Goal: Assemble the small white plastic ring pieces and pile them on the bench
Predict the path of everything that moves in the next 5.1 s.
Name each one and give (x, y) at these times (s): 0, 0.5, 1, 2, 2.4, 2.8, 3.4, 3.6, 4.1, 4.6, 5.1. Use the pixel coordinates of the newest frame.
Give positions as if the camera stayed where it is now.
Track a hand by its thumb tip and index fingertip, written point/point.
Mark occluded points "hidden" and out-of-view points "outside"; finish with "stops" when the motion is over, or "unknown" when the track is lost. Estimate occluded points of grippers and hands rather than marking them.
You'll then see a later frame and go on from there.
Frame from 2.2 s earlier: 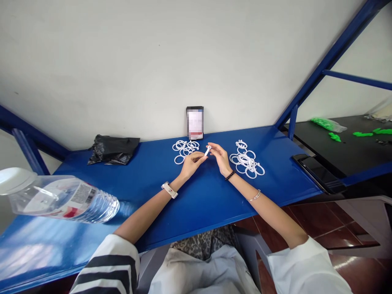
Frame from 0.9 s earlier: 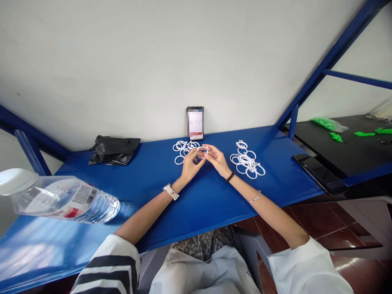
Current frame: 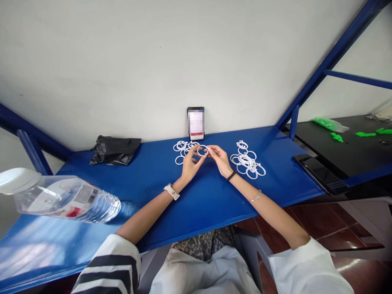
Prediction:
left hand: (206, 155)/(202, 145) (206, 155)/(202, 144) (205, 155)/(201, 144) (206, 156)/(201, 145) (206, 155)/(201, 145) (207, 156)/(201, 150) (205, 155)/(200, 154) (201, 151)/(200, 160) (197, 149)/(198, 164) (200, 151)/(200, 155) (207, 156)/(201, 145)

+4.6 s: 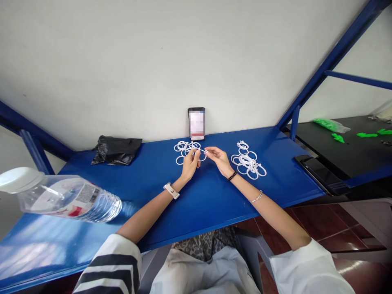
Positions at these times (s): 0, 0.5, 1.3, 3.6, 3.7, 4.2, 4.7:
left hand: (201, 151)/(201, 155) (207, 156)/(202, 145) (204, 155)/(201, 144) (205, 153)/(199, 146) (205, 153)/(200, 146) (209, 157)/(204, 147) (203, 152)/(205, 158)
right hand: (206, 153)/(205, 149) (209, 150)/(208, 148) (209, 150)/(207, 150) (266, 189)/(214, 211) (225, 147)/(207, 149) (210, 151)/(208, 149) (211, 151)/(208, 148)

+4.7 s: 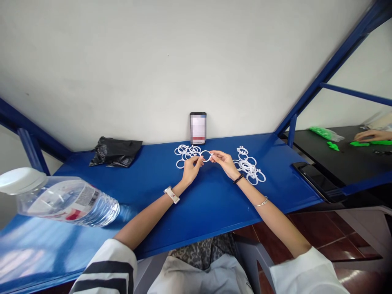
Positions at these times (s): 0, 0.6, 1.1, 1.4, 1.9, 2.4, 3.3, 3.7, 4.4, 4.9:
left hand: (203, 156)/(205, 162) (210, 162)/(203, 149) (210, 163)/(205, 152) (208, 162)/(205, 152) (205, 163)/(204, 152) (206, 164)/(205, 154) (205, 163)/(204, 153) (207, 163)/(204, 153) (203, 157)/(199, 167) (201, 157)/(199, 166)
right hand: (212, 156)/(209, 153) (212, 157)/(209, 153) (213, 156)/(208, 154) (213, 156)/(208, 154) (212, 157)/(208, 157) (213, 157)/(208, 159) (211, 158)/(208, 157) (211, 157)/(210, 158) (211, 158)/(211, 164) (211, 157)/(212, 163)

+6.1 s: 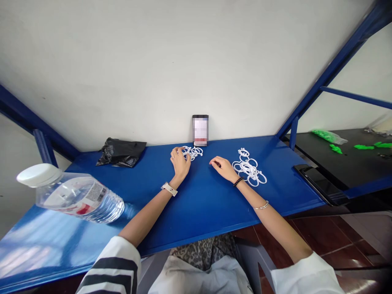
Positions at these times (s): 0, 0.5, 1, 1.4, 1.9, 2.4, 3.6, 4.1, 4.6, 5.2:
white plastic ring: hidden hidden (244, 153) (215, 158) (209, 164) (206, 163) (206, 158) stops
left hand: (187, 154)/(185, 149) (202, 162)/(204, 157) (197, 160)/(199, 160) (204, 162)/(205, 160) (206, 162)/(206, 165) (204, 160)/(203, 165) (203, 158)/(204, 163) (204, 158)/(204, 165) (206, 161)/(206, 161) (208, 165)/(207, 155)
right hand: (212, 162)/(210, 165) (230, 153)/(227, 151) (243, 150)/(242, 153) (216, 157)/(214, 159) (211, 161)/(206, 161) (210, 163)/(207, 164) (214, 158)/(214, 156) (213, 160)/(211, 154) stops

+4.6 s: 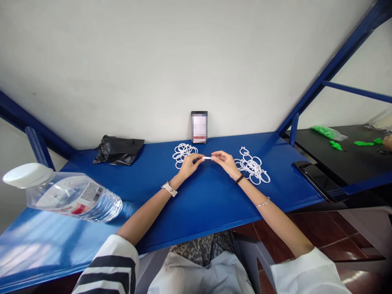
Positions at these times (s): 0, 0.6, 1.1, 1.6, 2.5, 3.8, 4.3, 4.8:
left hand: (205, 158)/(205, 158) (207, 163)/(206, 152) (205, 162)/(205, 153) (208, 163)/(206, 155) (204, 157)/(202, 162) (210, 162)/(206, 151) (208, 158)/(204, 154) (205, 156)/(206, 167)
right hand: (212, 157)/(212, 155) (211, 159)/(210, 154) (212, 159)/(209, 153) (213, 157)/(211, 153) (213, 155)/(211, 153) (210, 159)/(206, 158) (211, 158)/(209, 162) (213, 155)/(214, 168)

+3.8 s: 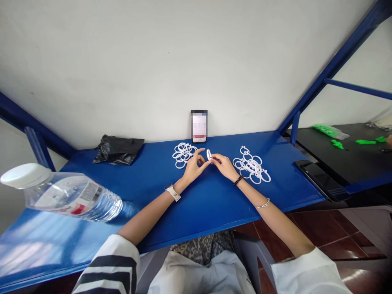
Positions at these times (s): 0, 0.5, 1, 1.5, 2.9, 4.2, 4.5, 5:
white plastic ring: (209, 155) (205, 155) (207, 160) (201, 154) (181, 125) (201, 156) (196, 156) (202, 155)
left hand: (210, 161)/(206, 150) (208, 158)/(204, 153) (205, 155)/(206, 166) (198, 148)/(200, 161) (182, 126)/(183, 138) (201, 150)/(199, 162) (196, 148)/(195, 162) (201, 145)/(201, 154)
right hand: (210, 158)/(206, 157) (211, 157)/(209, 161) (213, 154)/(214, 168) (214, 154)/(211, 153) (170, 206)/(169, 177) (206, 160)/(200, 150) (201, 157)/(196, 155) (206, 155)/(204, 158)

